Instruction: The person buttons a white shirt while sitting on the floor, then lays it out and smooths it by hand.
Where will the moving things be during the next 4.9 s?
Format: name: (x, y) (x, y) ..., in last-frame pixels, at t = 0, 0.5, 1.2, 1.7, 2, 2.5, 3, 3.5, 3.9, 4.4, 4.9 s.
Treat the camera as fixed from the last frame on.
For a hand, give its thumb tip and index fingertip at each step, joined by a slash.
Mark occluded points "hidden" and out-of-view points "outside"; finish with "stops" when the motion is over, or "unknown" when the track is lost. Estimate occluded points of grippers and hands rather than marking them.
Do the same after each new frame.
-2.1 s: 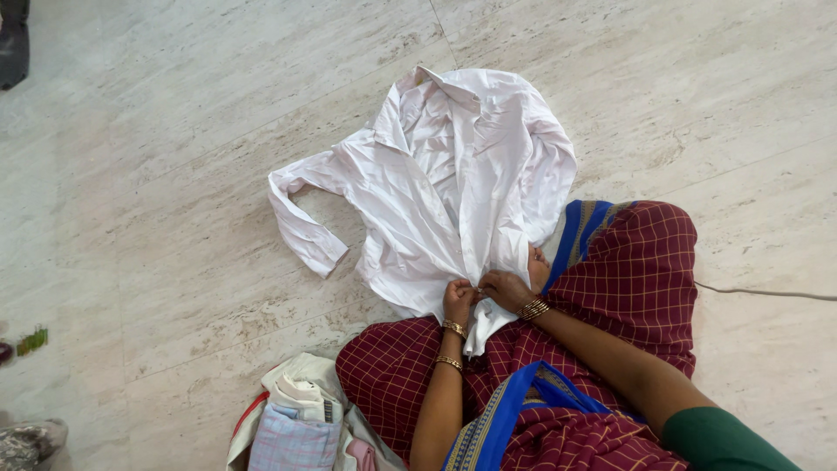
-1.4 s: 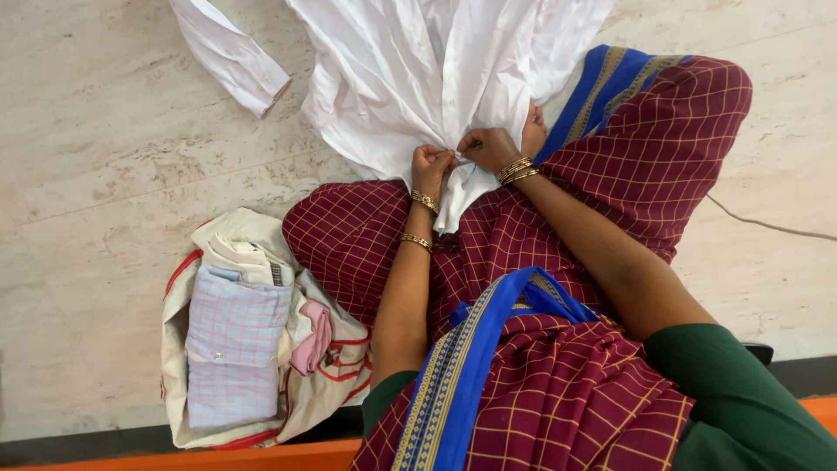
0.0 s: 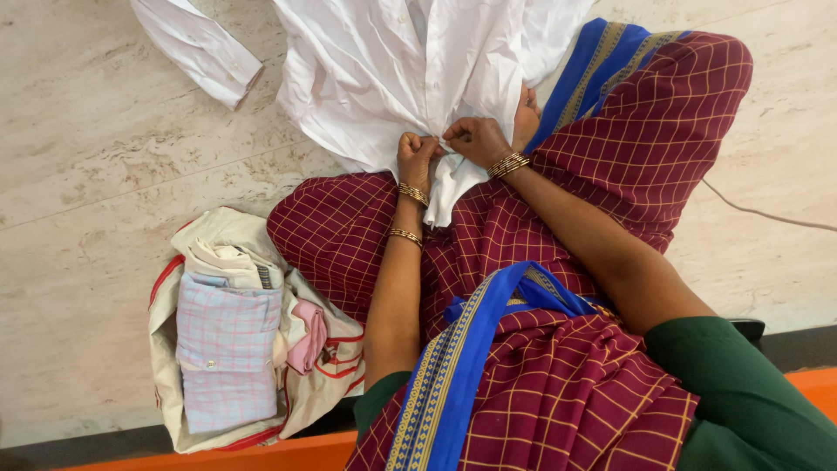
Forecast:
white shirt: (418, 76) (423, 65) outside (380, 0) outside outside outside (407, 37) (404, 27) (410, 32) (415, 74)
thin beige cable: (758, 213) (758, 213) (758, 213) (758, 213) (826, 304) (805, 261) (796, 197) (786, 123) stops
left hand: (435, 139)/(418, 145) (437, 142)/(425, 138) (425, 146)/(414, 142) (421, 151)/(410, 146) (422, 151)/(412, 147) (419, 151)/(410, 147) (424, 148)/(413, 145) (431, 152)/(419, 148) (434, 154)/(420, 143) (442, 163)/(439, 157) (419, 112)/(414, 107)
right hand: (449, 142)/(449, 136) (445, 139)/(447, 130) (677, 73)/(645, 80) (654, 201)/(665, 188) (624, 199)/(628, 177) (716, 196)/(727, 181) unknown

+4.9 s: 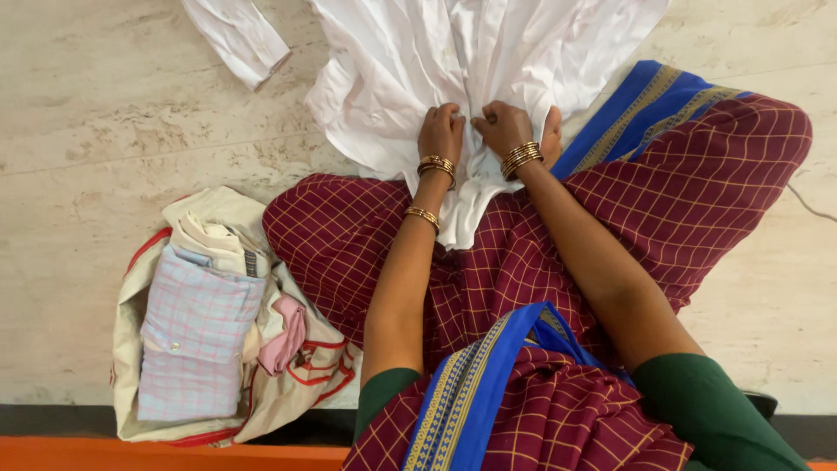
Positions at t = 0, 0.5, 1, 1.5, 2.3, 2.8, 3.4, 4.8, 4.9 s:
white shirt: (464, 79) (464, 87) (470, 63) (469, 57) (468, 61) (465, 59) (466, 57) (480, 51) (481, 54)
left hand: (461, 118)/(456, 111) (465, 118)/(459, 118) (464, 121)/(463, 119) (463, 122)/(462, 119) (465, 122)/(463, 121) (458, 122)/(451, 121) (459, 122)/(444, 124) (468, 99)/(464, 97) (469, 102)/(465, 100)
right hand: (473, 123)/(486, 118) (477, 119)/(487, 116) (472, 120)/(482, 116) (473, 122)/(478, 116) (471, 126)/(476, 119) (469, 125)/(472, 117) (471, 125)/(472, 116) (488, 106)/(493, 103) (489, 106)/(492, 103)

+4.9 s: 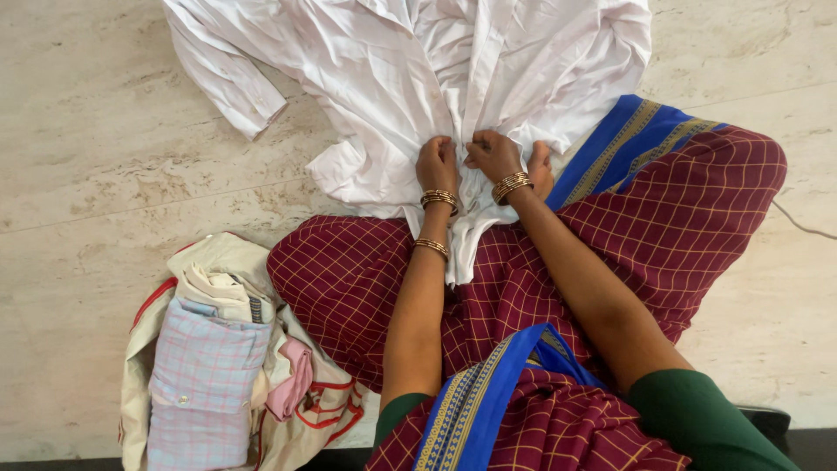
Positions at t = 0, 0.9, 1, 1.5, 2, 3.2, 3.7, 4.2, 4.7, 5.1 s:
white shirt: (458, 98) (452, 103) (453, 102) (454, 103) (450, 103) (446, 104) (442, 90) (446, 109) (448, 104) (451, 112)
left hand: (450, 142)/(446, 140) (446, 151)/(448, 151) (446, 151)/(447, 151) (445, 151)/(447, 151) (446, 151)/(447, 150) (445, 152)/(447, 152) (448, 153)/(448, 153) (479, 192)/(474, 191) (448, 144)/(449, 141) (455, 150)/(453, 153)
right hand: (469, 145)/(471, 141) (457, 148)/(464, 145) (456, 150)/(463, 146) (457, 155)/(464, 148) (459, 154)/(461, 150) (453, 152)/(456, 146) (455, 149)/(455, 145) (465, 143)/(474, 138) (461, 149)/(471, 144) (465, 150)/(473, 146)

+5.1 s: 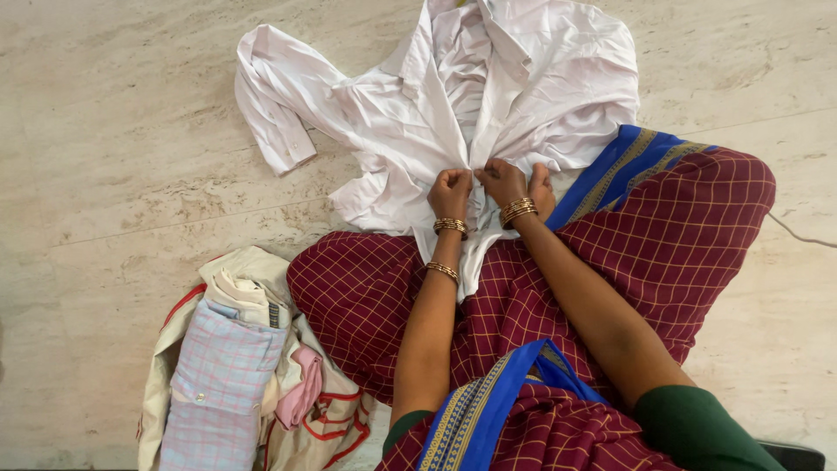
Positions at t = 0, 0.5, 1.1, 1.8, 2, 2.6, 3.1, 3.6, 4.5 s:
white shirt: (464, 137) (461, 140) (459, 139) (459, 139) (461, 140) (464, 140) (460, 140) (463, 143) (452, 151)
left hand: (467, 170)/(466, 173) (468, 176)/(466, 177) (467, 176)/(465, 174) (470, 178)/(469, 178) (469, 178)/(471, 178) (467, 180)/(470, 181) (467, 182)/(471, 182) (466, 184)/(467, 188) (479, 204)/(472, 204)
right hand: (476, 172)/(484, 170) (476, 174)/(484, 171) (479, 178)/(478, 174) (474, 181)/(477, 175) (474, 180)/(478, 174) (475, 183)/(477, 177) (474, 180)/(477, 174) (476, 182)/(477, 177) (485, 155)/(490, 160)

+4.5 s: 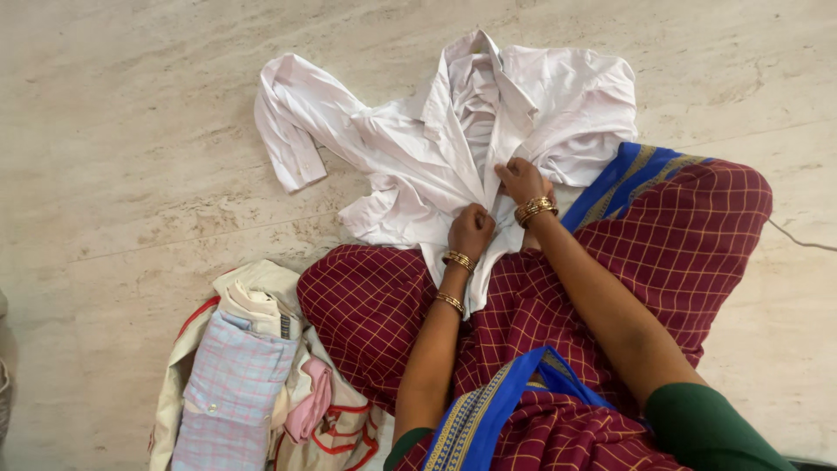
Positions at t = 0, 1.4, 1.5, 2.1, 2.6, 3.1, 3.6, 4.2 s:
left hand: (491, 216)/(484, 215) (442, 153)/(448, 153) (444, 153)/(448, 153) (464, 163)/(459, 171) (485, 173)/(483, 174) (486, 180)/(485, 184) stops
right hand: (497, 168)/(502, 173) (493, 170)/(494, 170) (493, 171)/(493, 172) (499, 168)/(504, 169) (496, 176)/(507, 180) (495, 183)/(503, 185) (492, 184)/(489, 184) (494, 185)/(494, 188)

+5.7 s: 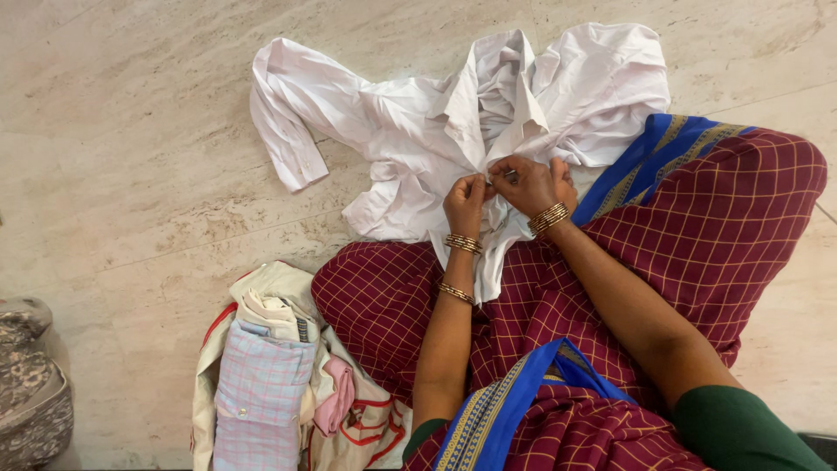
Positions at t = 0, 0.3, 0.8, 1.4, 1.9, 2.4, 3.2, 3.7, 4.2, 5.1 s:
white shirt: (468, 150) (469, 152) (468, 148) (467, 153) (466, 154) (473, 149) (467, 167) (450, 96) outside (487, 150)
left hand: (481, 176)/(484, 178) (483, 177)/(484, 181) (486, 177)/(487, 180) (480, 177)/(477, 179) (478, 185)/(477, 183) (494, 197)/(490, 194) (431, 116)/(427, 96) outside outside (412, 181)/(409, 175)
right hand: (492, 176)/(496, 169) (491, 181)/(496, 177) (491, 178)/(496, 177) (487, 178)/(490, 176) (489, 180)/(486, 182) (514, 141)/(534, 133) (506, 184)/(502, 133) outside outside (490, 282)/(478, 268)

